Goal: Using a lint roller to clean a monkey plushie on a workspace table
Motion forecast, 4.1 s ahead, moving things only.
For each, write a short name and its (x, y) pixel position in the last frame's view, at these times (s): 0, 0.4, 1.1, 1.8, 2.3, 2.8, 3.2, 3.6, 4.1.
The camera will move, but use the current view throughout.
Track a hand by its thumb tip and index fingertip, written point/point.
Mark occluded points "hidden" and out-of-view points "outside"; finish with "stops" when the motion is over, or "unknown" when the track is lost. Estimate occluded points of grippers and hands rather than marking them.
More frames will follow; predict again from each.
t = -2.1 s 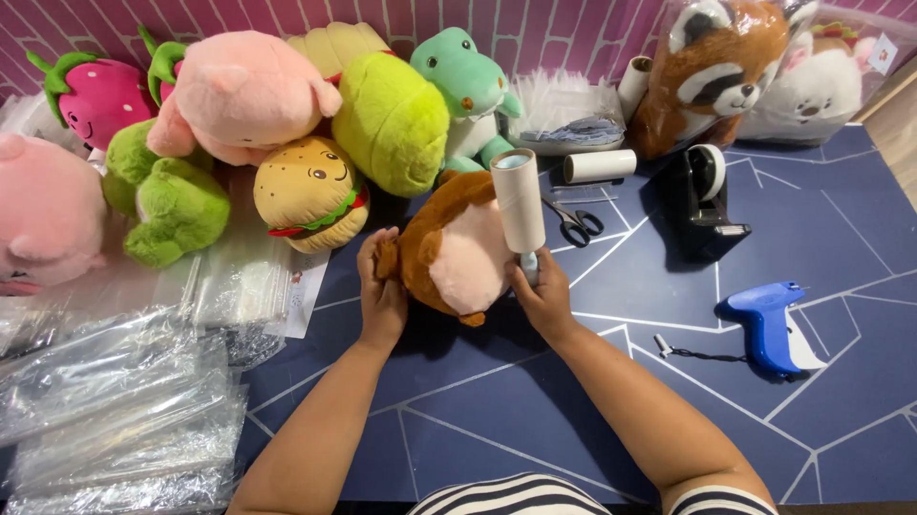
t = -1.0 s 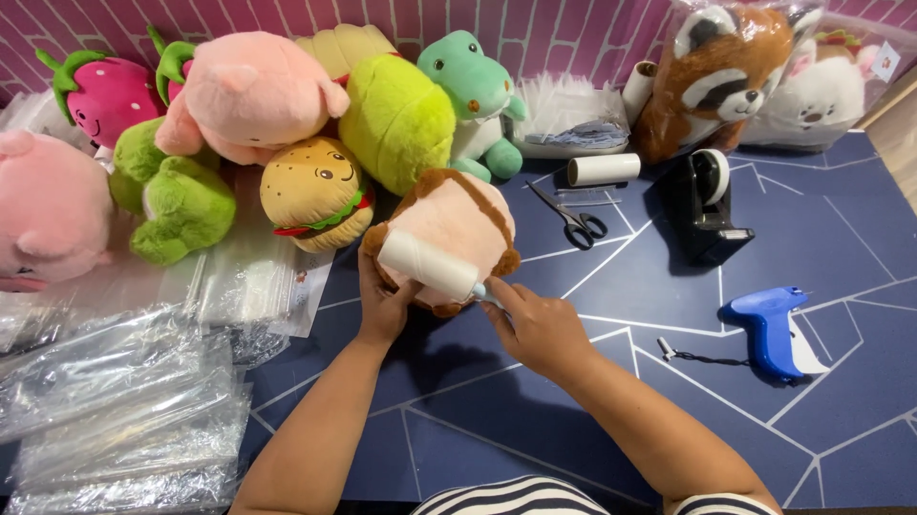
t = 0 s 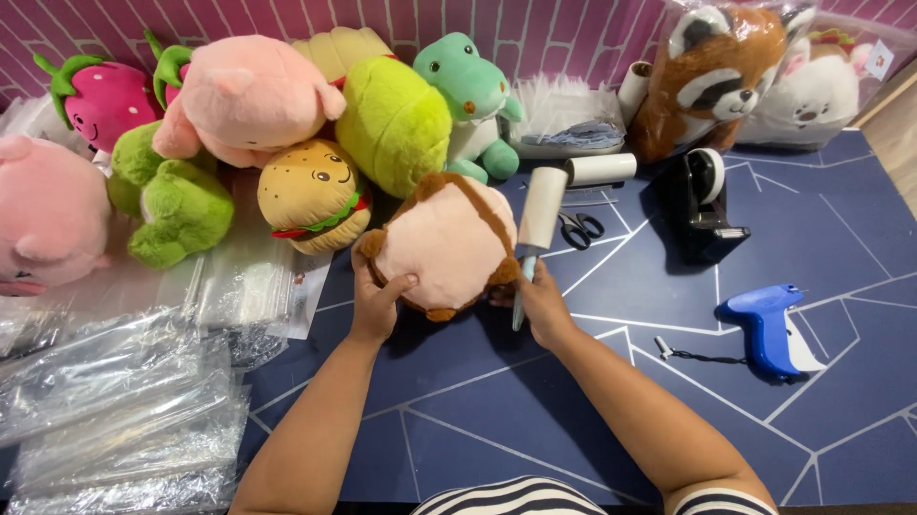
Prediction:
brown monkey plushie: (440, 245) (480, 247) (472, 280) (487, 305) (486, 312) (484, 302) (477, 282) stops
lint roller with light blue handle: (539, 217) (621, 213) (591, 156) (525, 240) (513, 257) (513, 241) (569, 159) (547, 282) (548, 249)
left hand: (419, 279)/(380, 239) (465, 314)/(411, 244) (463, 341)/(416, 249) (455, 310)/(446, 267) (458, 320)/(447, 274) (459, 317)/(441, 261) (462, 331)/(417, 247) (461, 328)/(412, 247) (460, 323)/(418, 245)
right hand: (510, 253)/(514, 259) (551, 244)/(557, 249) (593, 214)/(582, 224) (565, 255)/(560, 256) (556, 261)/(547, 251) (561, 256)/(551, 251) (595, 224)/(586, 214) (582, 317)/(580, 292) (579, 294)/(578, 276)

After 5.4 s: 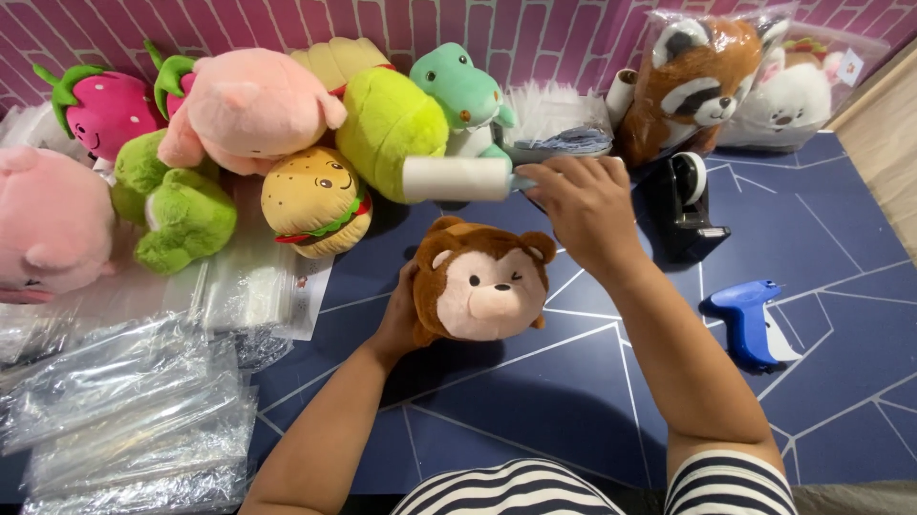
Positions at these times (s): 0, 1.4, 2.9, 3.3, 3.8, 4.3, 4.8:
brown monkey plushie: (480, 280) (476, 274) (458, 257) (466, 262) (475, 280) (485, 301) (473, 280)
lint roller with light blue handle: (464, 180) (604, 219) (539, 256) (564, 241) (573, 205) (512, 237) (514, 216)
left hand: (469, 326)/(430, 254) (464, 324)/(422, 249) (465, 311)/(401, 240) (467, 317)/(410, 243) (456, 327)/(419, 251) stops
right hand: (528, 191)/(525, 173) (614, 269)/(617, 256) (547, 315)/(549, 300) (563, 298)/(566, 287) (601, 250)/(603, 232) (554, 246)/(551, 239) (557, 238)/(552, 236)

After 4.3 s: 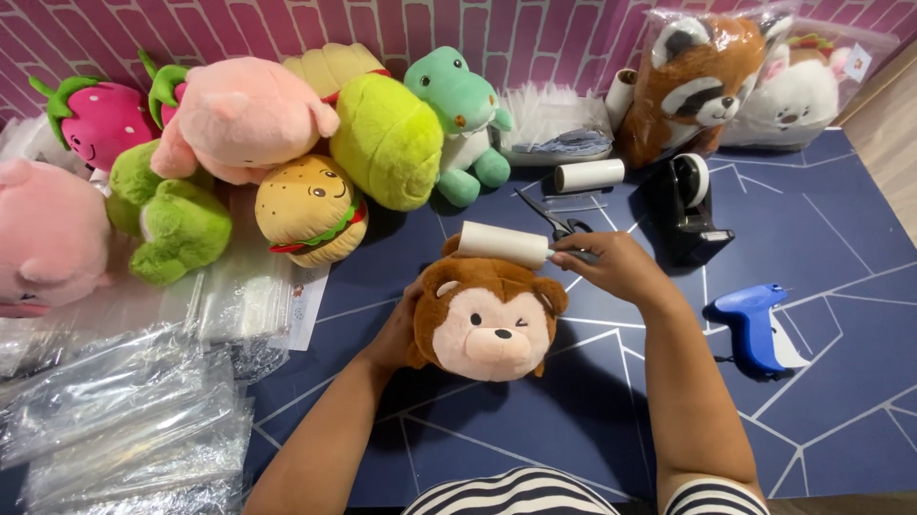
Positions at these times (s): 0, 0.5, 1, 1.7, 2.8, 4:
brown monkey plushie: (484, 312) (472, 291) (474, 283) (464, 266) (460, 261) (465, 268)
lint roller with light blue handle: (512, 246) (514, 224) (558, 223) (560, 239) (566, 244) (556, 253)
left hand: (459, 345)/(419, 263) (459, 342)/(416, 262) (464, 339)/(417, 259) (464, 322)/(407, 253) (469, 316)/(399, 248) (459, 322)/(405, 258)
right hand: (554, 256)/(552, 248) (558, 247)/(552, 245) (572, 286)/(569, 264) (565, 305)/(559, 284) (557, 313)/(557, 294) (553, 322)/(556, 301)

